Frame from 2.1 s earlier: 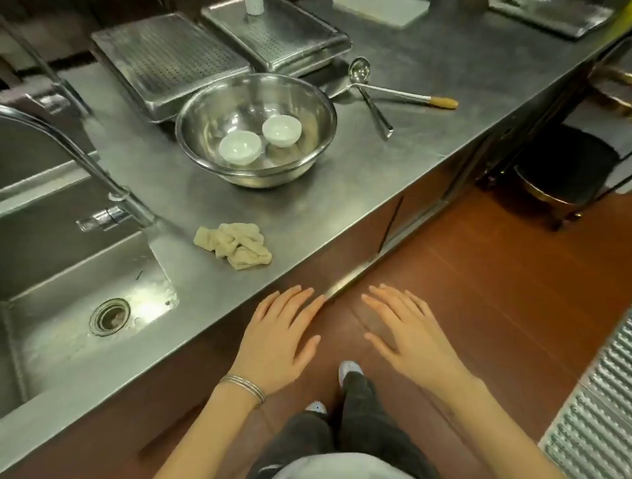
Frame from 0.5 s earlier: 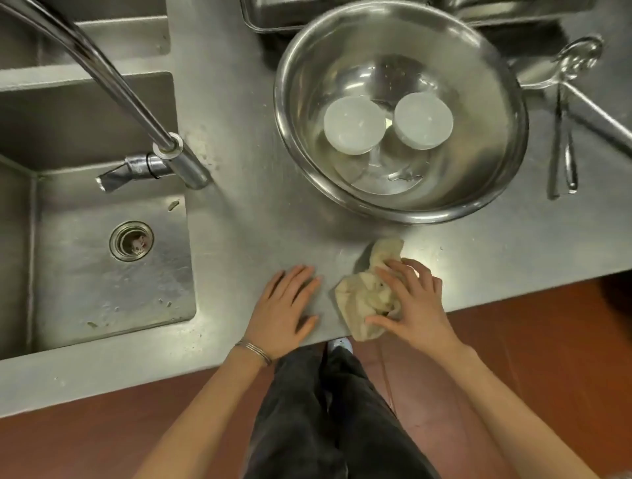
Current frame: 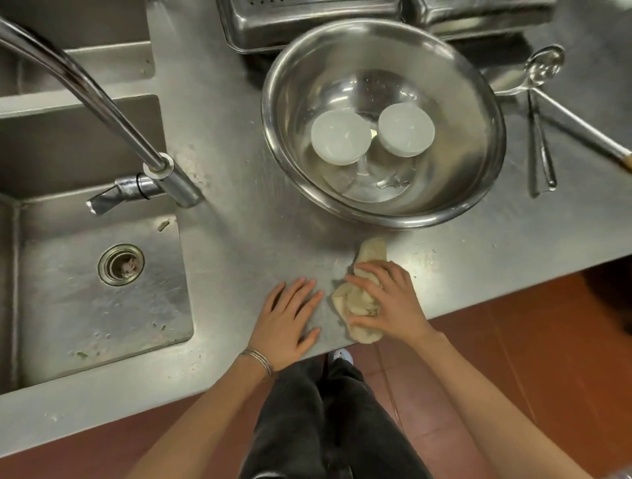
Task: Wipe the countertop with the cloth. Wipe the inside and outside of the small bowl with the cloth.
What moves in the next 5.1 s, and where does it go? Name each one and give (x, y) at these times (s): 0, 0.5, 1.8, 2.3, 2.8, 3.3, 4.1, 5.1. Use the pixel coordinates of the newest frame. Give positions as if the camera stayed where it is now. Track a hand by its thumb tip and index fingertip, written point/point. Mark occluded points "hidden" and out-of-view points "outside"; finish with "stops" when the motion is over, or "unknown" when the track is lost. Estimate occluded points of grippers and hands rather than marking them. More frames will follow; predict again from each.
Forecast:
beige cloth: (362, 294) (411, 309) (401, 199) (399, 197) (437, 150) (438, 157) (420, 165) (422, 172)
small white bowl: (341, 137) (341, 137) (341, 137) (342, 143) (358, 135) (397, 143) (397, 158) (407, 158)
left hand: (318, 326)/(318, 291) (339, 286)/(346, 245) (353, 154)/(345, 125) (328, 149)/(313, 113) (337, 138)/(329, 115) (386, 146)/(374, 111) (383, 158)/(375, 124) (391, 165)/(376, 132)
right hand: (345, 317)/(347, 273) (399, 317)/(403, 280) (409, 210)/(384, 188) (391, 197)/(381, 170) (445, 142)/(422, 125) (439, 149)/(416, 129) (423, 147)/(413, 138) (412, 170)/(428, 123)

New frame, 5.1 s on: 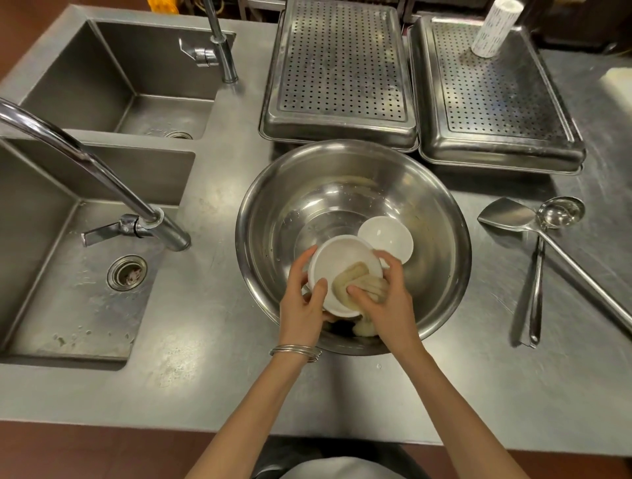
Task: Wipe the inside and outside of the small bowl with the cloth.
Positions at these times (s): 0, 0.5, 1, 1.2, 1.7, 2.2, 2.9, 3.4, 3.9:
small white bowl: (345, 276) (340, 278) (349, 298) (348, 276) (347, 284) (350, 277) (347, 277) (343, 277) (348, 278)
left hand: (323, 280)/(316, 247) (336, 277)/(322, 239) (323, 298)/(342, 257) (337, 294)/(328, 240) (331, 290)/(333, 247) (331, 289)/(342, 235) (331, 305)/(332, 248) (328, 302)/(327, 247) (333, 303)/(330, 246)
right hand: (348, 287)/(370, 251) (351, 279)/(359, 244) (354, 291)/(354, 251) (360, 277)/(372, 249) (356, 279)/(364, 248) (358, 270)/(369, 243) (354, 271)/(366, 244) (352, 266)/(365, 245) (359, 262)/(369, 245)

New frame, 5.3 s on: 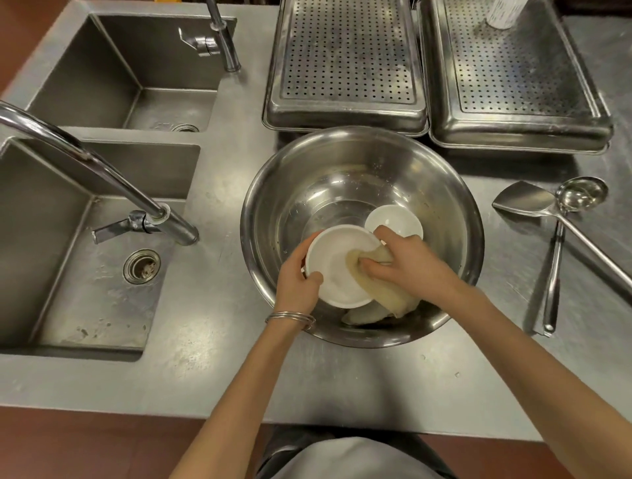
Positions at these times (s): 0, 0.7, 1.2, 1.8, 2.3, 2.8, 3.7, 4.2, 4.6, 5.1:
beige cloth: (377, 285) (394, 292) (379, 299) (400, 277) (378, 272) (381, 273) (391, 277) (409, 269) (384, 261) (384, 265)
small white bowl: (344, 266) (335, 267) (347, 268) (363, 275) (358, 269) (357, 269) (360, 276) (366, 266) (356, 268) (355, 257)
left hand: (319, 278)/(326, 233) (312, 269)/(322, 229) (330, 258)/(340, 228) (364, 285)/(360, 274) (354, 270)/(356, 258) (353, 273)/(351, 263) (373, 272)/(372, 262) (358, 276)/(363, 252) (360, 276)/(360, 255) (359, 274)/(352, 250)
right hand: (357, 261)/(371, 245) (382, 288)/(378, 262) (364, 310)/(367, 282) (381, 273)/(386, 244) (368, 248)/(358, 228) (366, 221)/(356, 213) (372, 236)/(364, 228) (389, 230)/(380, 222) (374, 250)/(371, 239) (375, 238)/(373, 227)

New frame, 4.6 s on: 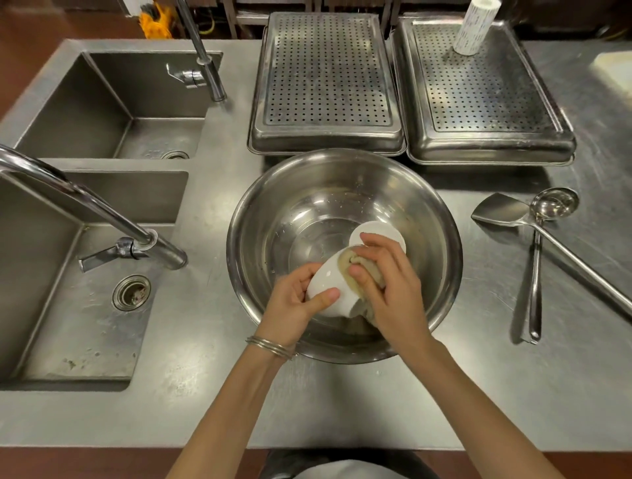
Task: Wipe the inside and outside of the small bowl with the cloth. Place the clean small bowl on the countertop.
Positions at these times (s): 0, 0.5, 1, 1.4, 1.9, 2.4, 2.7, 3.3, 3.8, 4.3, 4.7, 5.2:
beige cloth: (361, 277) (361, 280) (366, 287) (378, 285) (366, 285) (370, 290) (383, 282) (383, 285) (362, 298) stops
small white bowl: (336, 284) (334, 273) (335, 287) (344, 281) (332, 286) (331, 272) (343, 281) (340, 299) (341, 287) (402, 294) (519, 312) (495, 321)
left hand: (340, 292)/(339, 271) (338, 290)/(332, 267) (342, 293)/(343, 267) (345, 305)/(338, 276) (336, 311)/(337, 268) (334, 296)/(327, 253) (335, 289)/(338, 265) (320, 310)/(329, 285) (330, 323)/(334, 309) (366, 327)/(365, 269) (448, 345)/(437, 289) (442, 321)/(435, 292)
right hand: (353, 266)/(350, 255) (353, 254)/(350, 244) (348, 256)/(344, 245) (371, 239)/(364, 238) (362, 245)/(358, 245) (368, 244)/(362, 243) (377, 236)/(374, 237) (368, 245)/(368, 247) (362, 256)/(346, 265) (434, 291)/(431, 269) (546, 323)/(554, 292) (517, 322)/(514, 298)

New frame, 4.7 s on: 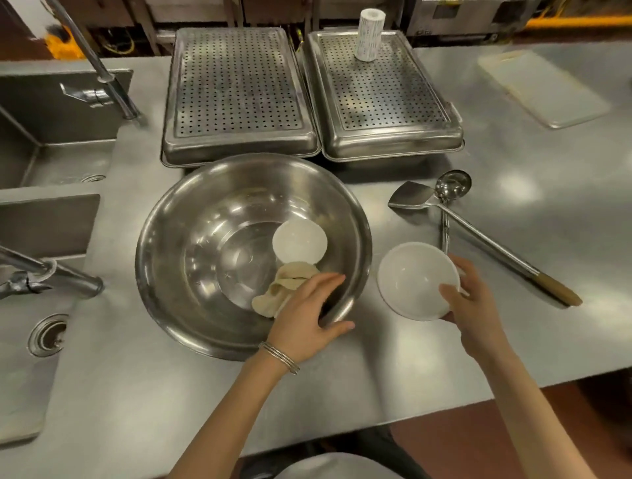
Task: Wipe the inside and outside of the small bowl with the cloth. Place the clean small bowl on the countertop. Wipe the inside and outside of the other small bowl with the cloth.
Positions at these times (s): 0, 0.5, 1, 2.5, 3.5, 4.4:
small white bowl: (418, 281) (417, 295) (414, 296) stops
small white bowl: (299, 243) (299, 243) (299, 243) (285, 242) (289, 257) (235, 260)
left hand: (357, 322)/(344, 271) (359, 302)/(350, 276) (355, 304)/(348, 289) (260, 261)/(242, 233) (267, 276)/(252, 251) (223, 280)/(200, 244)
right hand: (440, 287)/(441, 258) (429, 292)/(424, 271) (428, 292)/(423, 268) (311, 248)/(305, 214) (317, 253)/(307, 220) (293, 304)/(287, 266)

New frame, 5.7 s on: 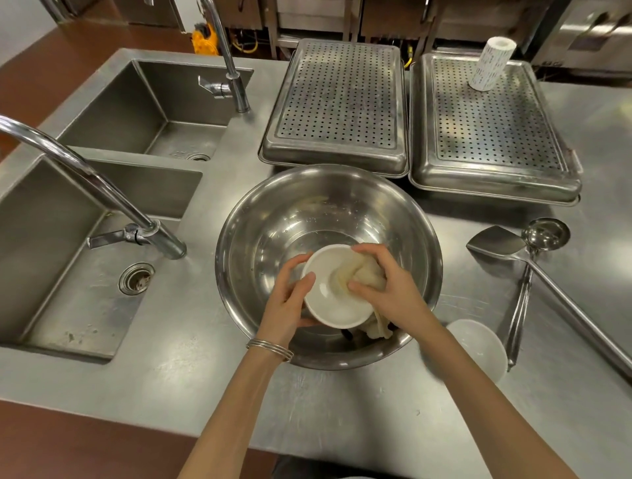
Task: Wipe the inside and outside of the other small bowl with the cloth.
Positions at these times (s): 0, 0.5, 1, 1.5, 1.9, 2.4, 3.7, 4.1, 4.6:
beige cloth: (363, 286) (367, 288) (378, 286) (373, 290) (382, 302) (373, 305) (372, 288) (385, 301) (388, 286)
small white bowl: (341, 286) (343, 279) (354, 270) (352, 288) (352, 280) (342, 276) (353, 298) (353, 288) (327, 285)
left hand: (312, 272)/(313, 255) (330, 301)/(316, 247) (350, 296)/(326, 236) (329, 297)/(346, 239) (340, 303)/(331, 246) (339, 306)/(310, 253) (332, 309)/(347, 256) (337, 310)/(331, 254) (314, 305)/(304, 255)
right hand: (346, 288)/(350, 251) (358, 275)/(373, 265) (372, 263)/(388, 257) (363, 280)/(383, 269) (363, 276)/(378, 251) (359, 278)/(368, 249) (360, 278)/(372, 263) (359, 278)/(375, 259) (369, 264)/(388, 245)

